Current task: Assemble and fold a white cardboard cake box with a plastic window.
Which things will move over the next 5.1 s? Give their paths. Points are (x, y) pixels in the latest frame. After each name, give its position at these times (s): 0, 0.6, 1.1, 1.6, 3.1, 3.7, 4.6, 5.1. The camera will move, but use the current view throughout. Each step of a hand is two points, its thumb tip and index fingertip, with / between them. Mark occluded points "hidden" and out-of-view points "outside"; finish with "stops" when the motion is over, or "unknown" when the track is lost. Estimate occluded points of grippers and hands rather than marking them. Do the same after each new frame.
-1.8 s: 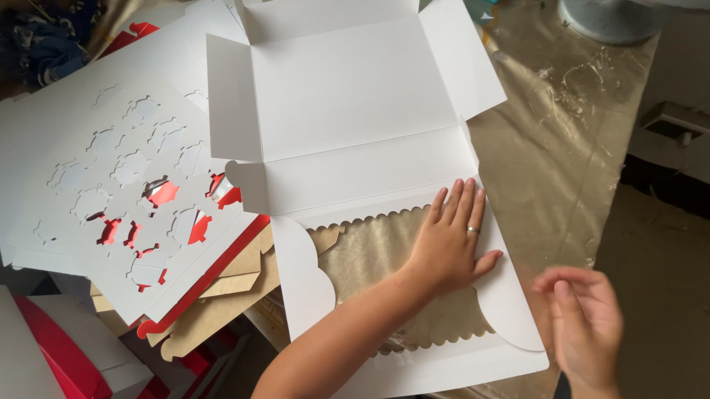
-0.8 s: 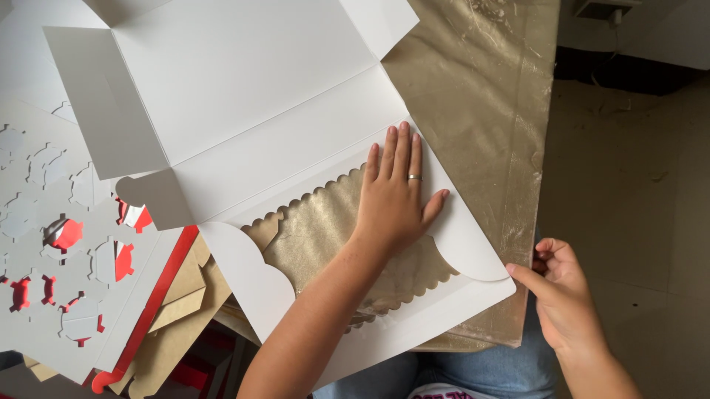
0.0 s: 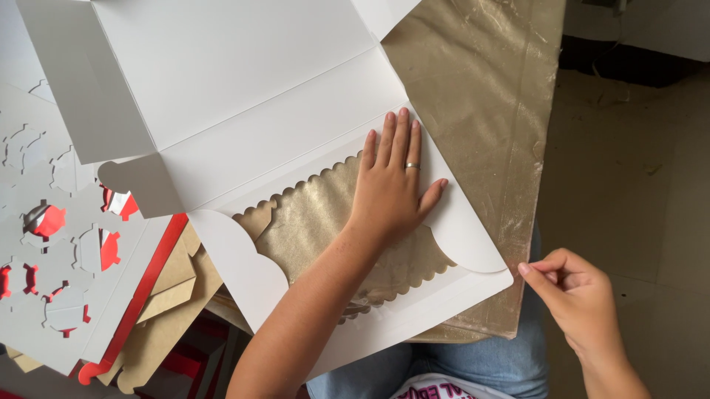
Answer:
right hand: (527, 268)/(534, 271) (509, 268)/(536, 250) (537, 257)/(555, 235) (513, 265)/(522, 270) (515, 265)/(524, 264) (529, 225)/(530, 190) (516, 220)/(523, 190) (502, 248)/(507, 245)

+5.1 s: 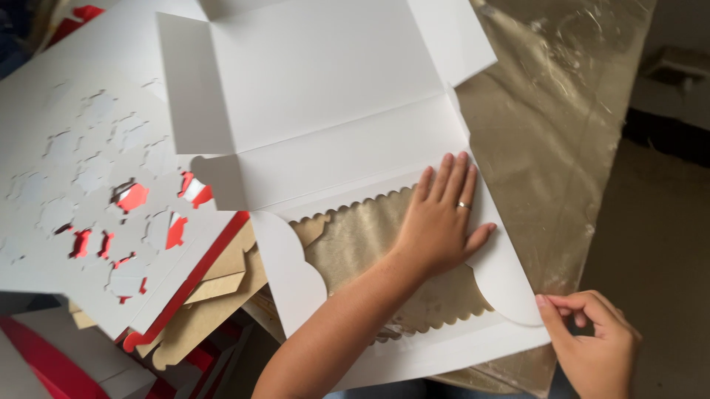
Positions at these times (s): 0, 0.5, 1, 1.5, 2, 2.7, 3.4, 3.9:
left hand: (491, 227)/(468, 166) (489, 223)/(465, 165) (487, 221)/(462, 164) (494, 278)/(458, 168) (496, 276)/(468, 152) (496, 274)/(455, 149) (493, 274)/(447, 159) (493, 270)/(447, 157)
right hand: (541, 300)/(546, 299) (537, 298)/(551, 310) (520, 268)/(533, 283) (504, 239)/(517, 253) (493, 211)/(503, 223) (477, 176)/(489, 185) (465, 140)/(476, 148) (478, 177)/(493, 187)

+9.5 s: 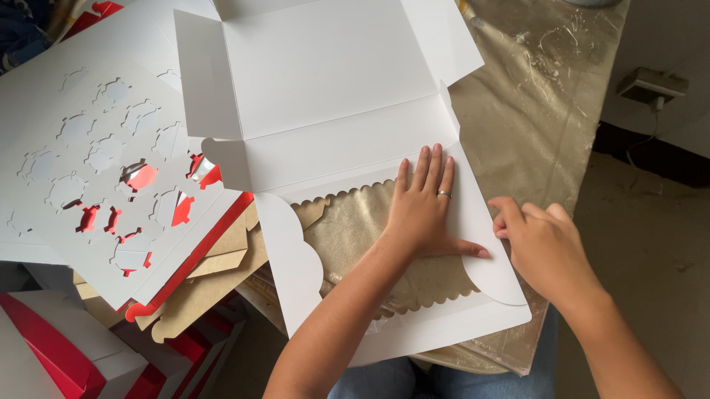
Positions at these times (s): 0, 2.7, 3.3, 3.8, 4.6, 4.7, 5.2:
right hand: (506, 229)/(493, 210) (667, 140)/(691, 130) (575, 146)/(579, 145) (577, 147)/(581, 147) (559, 152)/(584, 132) (560, 151)/(582, 134) (557, 152)/(576, 137)

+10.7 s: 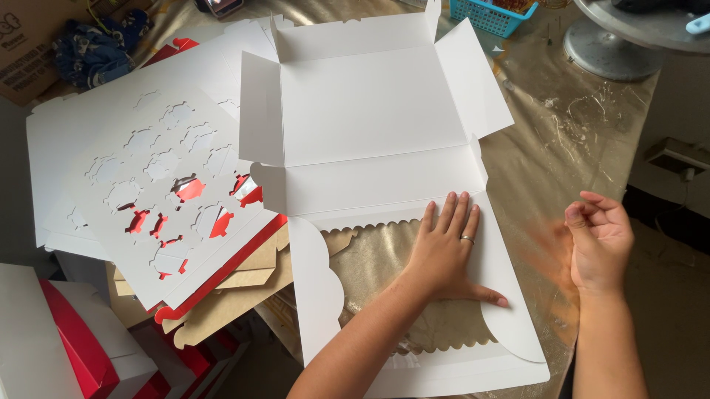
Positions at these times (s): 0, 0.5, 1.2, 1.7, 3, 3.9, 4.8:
right hand: (570, 210)/(585, 196) (571, 209)/(586, 196) (572, 210)/(587, 196) (572, 209)/(586, 197) (573, 210)/(586, 197) (505, 300)/(507, 268) (471, 234)/(481, 203)

